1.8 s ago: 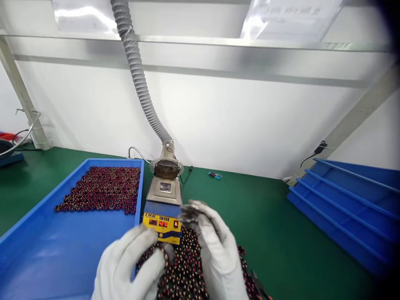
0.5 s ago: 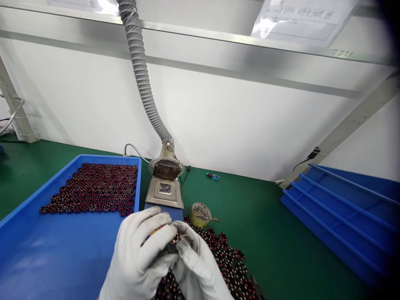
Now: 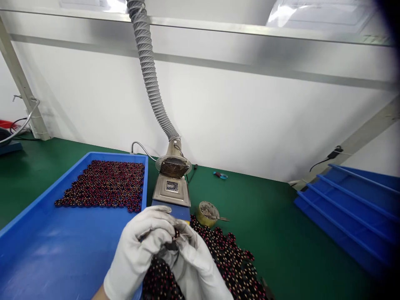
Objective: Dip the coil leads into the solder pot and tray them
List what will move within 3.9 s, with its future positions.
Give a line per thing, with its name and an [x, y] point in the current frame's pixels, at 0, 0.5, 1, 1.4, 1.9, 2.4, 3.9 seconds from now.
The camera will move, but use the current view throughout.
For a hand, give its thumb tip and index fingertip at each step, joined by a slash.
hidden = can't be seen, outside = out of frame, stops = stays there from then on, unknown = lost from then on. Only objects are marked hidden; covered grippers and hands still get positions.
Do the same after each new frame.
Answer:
short metal cylinder fixture: [173, 243] [170, 241] [172, 241] [178, 239] [172, 246] [174, 245] [189, 276]
left hand: [164, 230]/[170, 234] [155, 228]/[156, 222] [156, 224]/[160, 219] [157, 228]/[162, 222] [169, 238]/[172, 237] [163, 242]/[168, 243] [168, 229]/[167, 220]
right hand: [177, 237]/[175, 224] [176, 236]/[170, 227] [175, 236]/[171, 227] [184, 231]/[175, 223] [178, 238]/[171, 228] [175, 232]/[170, 226] [171, 247]/[179, 244]

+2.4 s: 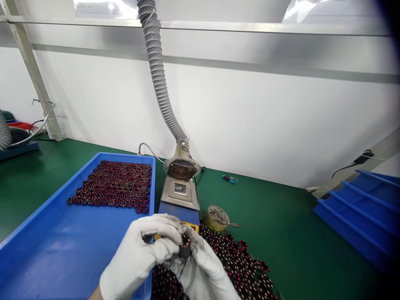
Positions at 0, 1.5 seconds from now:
short metal cylinder fixture: [185, 249] [203, 284]
left hand: [175, 246]/[181, 247] [180, 233]/[178, 223]
right hand: [186, 236]/[181, 230] [183, 252]/[192, 249]

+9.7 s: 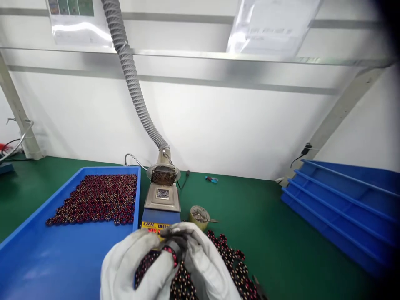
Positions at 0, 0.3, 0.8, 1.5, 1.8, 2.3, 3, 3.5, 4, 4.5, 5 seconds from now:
red-wound ring coil: hidden [180, 246] [165, 233] [166, 237] [167, 237] [164, 234] [158, 237] [159, 229] [157, 233] [154, 237] [156, 248]
short metal cylinder fixture: [177, 245] [181, 237] [165, 240] [165, 244] [164, 243] [164, 241] [158, 245] [159, 237] [157, 240] [154, 244] [170, 258]
right hand: [189, 239]/[175, 233] [187, 237]/[179, 228] [172, 234]/[167, 227] [188, 233]/[186, 221] [164, 239]/[166, 228] [166, 231]/[163, 226] [160, 230]/[161, 229] [166, 231]/[162, 223] [163, 238]/[157, 227] [159, 239]/[155, 226] [155, 244]/[158, 240]

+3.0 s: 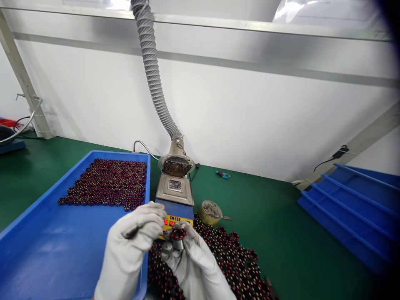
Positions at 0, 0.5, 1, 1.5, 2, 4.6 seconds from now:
red-wound ring coil: [178, 234] [183, 229] [181, 233] [179, 238] [179, 249] [180, 175]
short metal cylinder fixture: [178, 243] [183, 237] [182, 242] [179, 247] [196, 263] hidden
left hand: [163, 225]/[165, 227] [162, 230]/[165, 221] [179, 241]/[181, 237] [169, 240]/[175, 242] [182, 236]/[183, 219] unknown
right hand: [181, 228]/[180, 226] [191, 232]/[184, 221] [189, 241]/[179, 225] [186, 241]/[177, 224] [175, 243]/[182, 240] [173, 176]/[176, 176]

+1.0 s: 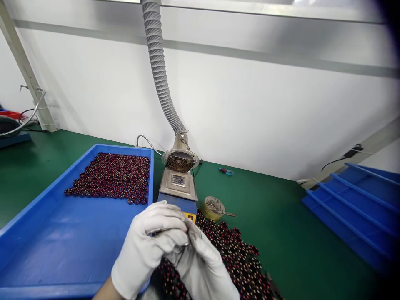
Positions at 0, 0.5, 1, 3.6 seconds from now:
red-wound ring coil: [187, 227] [185, 232] [184, 242] [183, 170]
short metal cylinder fixture: [187, 236] [185, 240] [201, 256] hidden
left hand: [184, 235]/[187, 231] [175, 233]/[180, 235] [188, 230]/[189, 213] unknown
right hand: [195, 235]/[184, 219] [192, 236]/[183, 218] [179, 236]/[187, 234] [176, 171]/[179, 171]

